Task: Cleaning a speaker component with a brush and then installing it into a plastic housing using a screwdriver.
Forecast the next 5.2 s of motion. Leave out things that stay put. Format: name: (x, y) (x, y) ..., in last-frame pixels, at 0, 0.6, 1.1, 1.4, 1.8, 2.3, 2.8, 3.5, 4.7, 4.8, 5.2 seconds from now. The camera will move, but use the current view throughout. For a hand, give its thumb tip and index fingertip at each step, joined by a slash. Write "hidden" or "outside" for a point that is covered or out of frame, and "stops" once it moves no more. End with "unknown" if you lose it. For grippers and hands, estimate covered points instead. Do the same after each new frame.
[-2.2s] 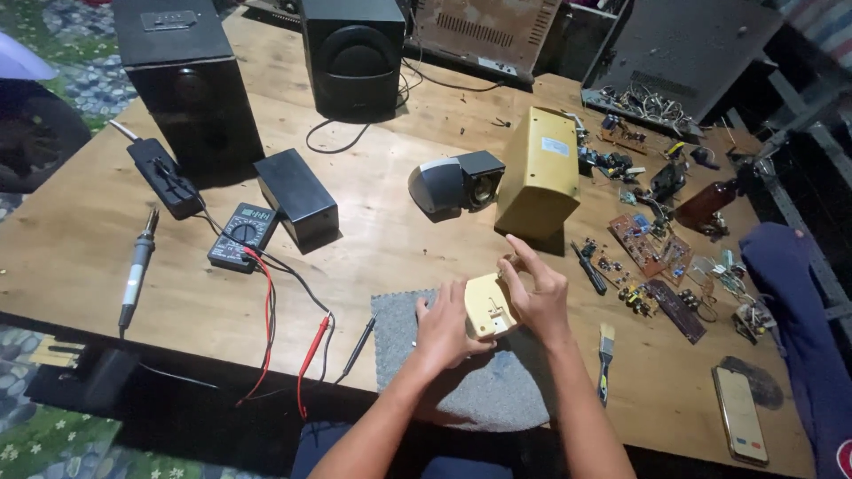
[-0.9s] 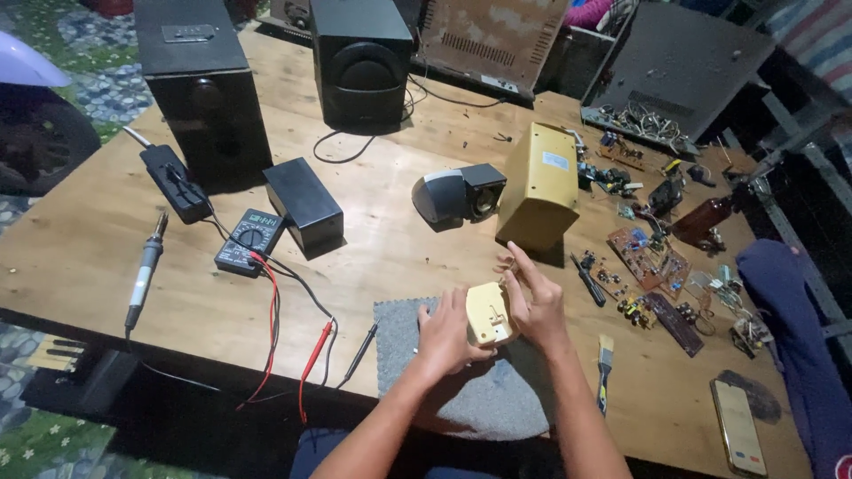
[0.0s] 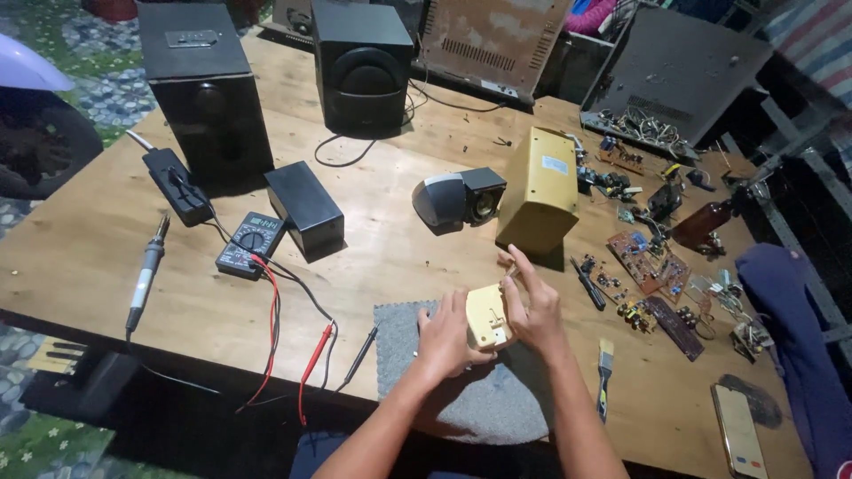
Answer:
small cream cube speaker: (489, 318) (489, 317) (489, 317) (489, 317) (490, 318) (491, 318) (491, 318) (489, 318) (507, 318) stops
small clear-handled screwdriver: (510, 271) (510, 271) (509, 272) (510, 271) (511, 271) (511, 273) (510, 271) (508, 271) (561, 331) (557, 341) (545, 331)
left hand: (492, 361)/(469, 295) (490, 362)/(468, 297) (491, 361)/(468, 295) (492, 361)/(467, 294) (492, 361)/(467, 294) (491, 360)/(468, 293) (491, 359)/(468, 293) (492, 360)/(468, 292) (519, 346)/(481, 305) (518, 342)/(485, 311) (513, 337)/(485, 315)
right hand: (508, 280)/(509, 246) (509, 280)/(510, 246) (504, 279)/(508, 248) (503, 278)/(507, 246) (501, 276)/(508, 249) (502, 276)/(508, 251) (503, 277)/(506, 248) (507, 280)/(509, 247) (536, 347)/(560, 300) (527, 351)/(551, 303) (510, 350)/(538, 295)

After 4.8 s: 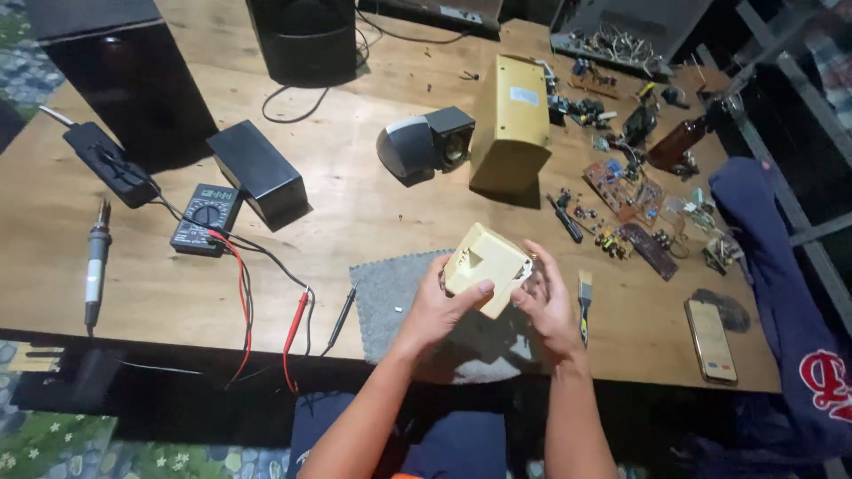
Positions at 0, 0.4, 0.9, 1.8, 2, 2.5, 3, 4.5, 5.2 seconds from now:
small cream cube speaker: (489, 269) (482, 271) (603, 180) (568, 154) (566, 153) (565, 151) (544, 240) (453, 309) (451, 312)
small clear-handled screwdriver: (537, 281) (523, 272) hidden hidden hidden hidden hidden (507, 296) (507, 296)
black and yellow paintbrush: (584, 303) (584, 303) (584, 303) (584, 303) (584, 303) hidden hidden (611, 317) (505, 288)
left hand: (497, 288)/(463, 260) (491, 284)/(463, 264) (431, 295)/(422, 278) (402, 315)/(400, 312) (402, 315)/(401, 313) (403, 317)/(400, 311) (455, 354)/(408, 293) (465, 340)/(426, 287) (463, 348)/(423, 294)
right hand: (508, 295)/(529, 244) (491, 296)/(515, 238) (586, 183)/(651, 154) (551, 152)/(584, 130) (562, 145)/(593, 129) (554, 162)/(576, 153) (531, 273)/(568, 224) (609, 319)/(616, 308) (487, 281)/(485, 277)

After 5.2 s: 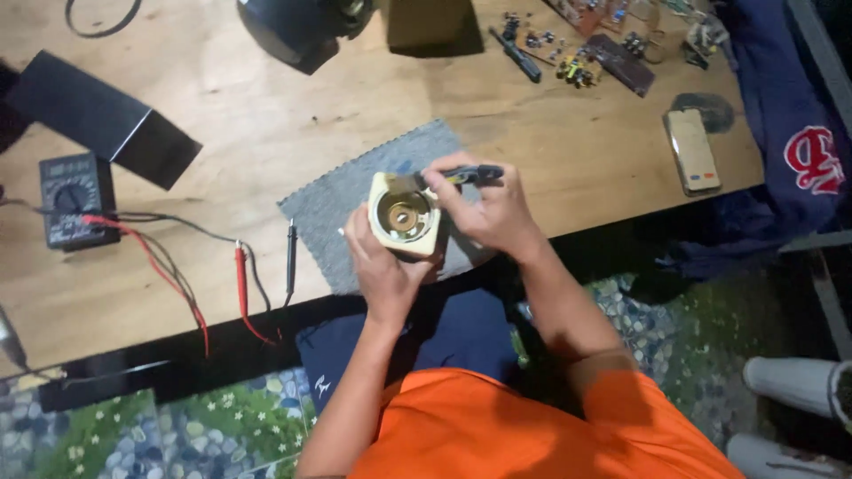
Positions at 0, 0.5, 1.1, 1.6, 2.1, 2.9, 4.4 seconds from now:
small cream cube speaker: (405, 216) (407, 214) (411, 211) (417, 241) (416, 212) stops
black and yellow paintbrush: (450, 177) (476, 168) (485, 236) (325, 195) (310, 224) hidden (417, 259)
left hand: (430, 248)/(364, 208) (433, 246)/(366, 208) (435, 243)/(364, 207) (431, 243)/(370, 215) (426, 258)/(393, 235) (439, 248)/(368, 203) (441, 239)/(370, 204)
right hand: (426, 176)/(422, 173) (462, 162)/(468, 178) (473, 223)/(470, 235) (356, 202)/(319, 186) (343, 232)/(339, 205) outside/(231, 7) (425, 261)/(419, 262)

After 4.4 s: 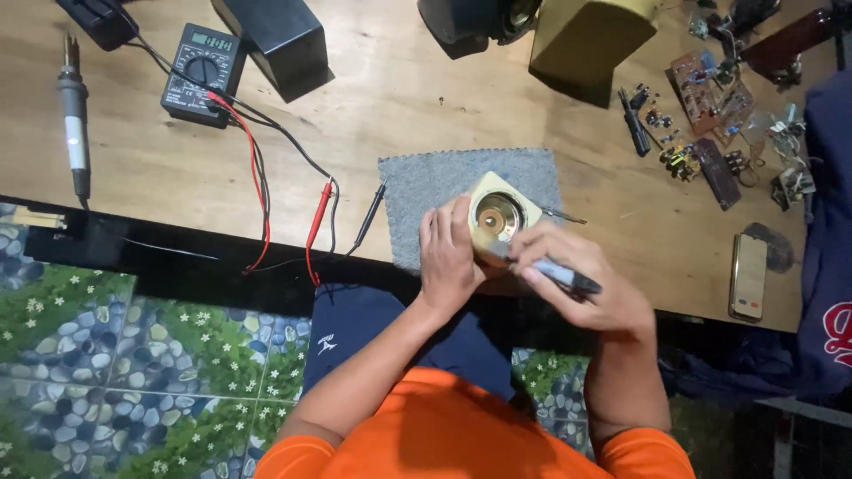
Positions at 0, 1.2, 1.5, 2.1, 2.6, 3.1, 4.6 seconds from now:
small cream cube speaker: (501, 218) (498, 220) (499, 218) (498, 219) (498, 220) (495, 219) (699, 48)
black and yellow paintbrush: (539, 265) (594, 219) (604, 240) (569, 269) (571, 264) (541, 228) hidden
left hand: (508, 256)/(467, 197) (503, 262)/(465, 197) (502, 262)/(466, 196) (505, 259)/(465, 196) (496, 259)/(464, 197) (505, 262)/(466, 196) (490, 242)/(481, 219)
right hand: (523, 270)/(515, 268) (568, 202)/(567, 206) (583, 216)/(581, 223) (549, 251)/(539, 254) (552, 243)/(538, 246) (521, 213)/(505, 213) (683, 59)/(741, 40)

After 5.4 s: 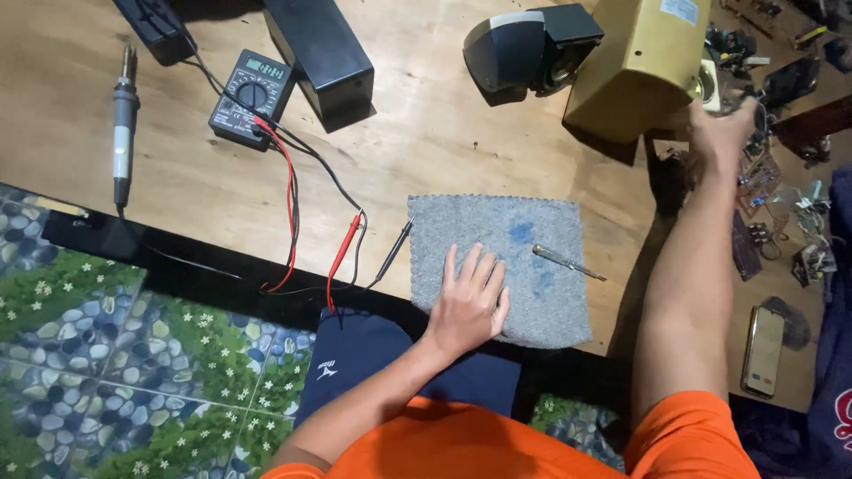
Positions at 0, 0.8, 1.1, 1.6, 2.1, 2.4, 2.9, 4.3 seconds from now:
black and yellow paintbrush: (748, 98) hidden hidden hidden hidden (435, 84) (459, 116) (459, 116)
small black rectangular speaker box: (321, 56) (321, 56) (321, 56) (321, 56) (321, 56) (321, 56) (301, 42) (524, 284)
left hand: (507, 291)/(502, 265) (508, 292)/(504, 266) (508, 291)/(505, 265) (509, 293)/(504, 266) (508, 293)/(503, 267) (509, 291)/(502, 267) (483, 306)/(482, 310) (508, 316)/(479, 245)
right hand: (691, 94)/(736, 91) (544, 51)/(596, 15) (552, 47)/(593, 25) (540, 65)/outside (529, 48)/(548, 21) (436, 97)/(431, 67) (318, 86)/(342, 25) (567, 258)/(581, 253)

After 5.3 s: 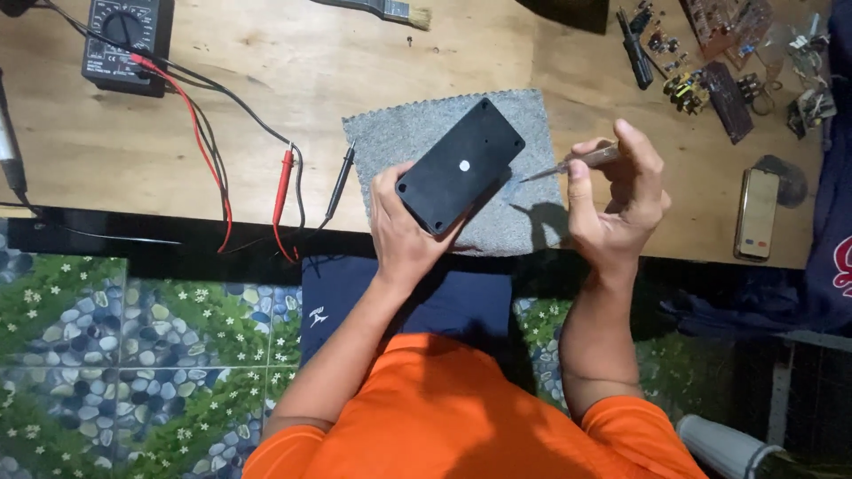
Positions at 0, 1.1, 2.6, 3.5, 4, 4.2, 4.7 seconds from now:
small clear-handled screwdriver: (580, 162) (523, 184) (478, 90) (483, 93) (485, 96) (480, 95) (476, 96)
small black rectangular speaker box: (461, 166) (473, 181) stops
left hand: (466, 209)/(404, 166) (503, 268)/(420, 131) (496, 257)/(422, 125) stops
right hand: (576, 160)/(622, 123) (505, 203)/(497, 151) (466, 105)/(471, 55) (466, 109)/(478, 43) (465, 101)/(473, 49) (465, 102)/(468, 50) (470, 107)/(460, 47)

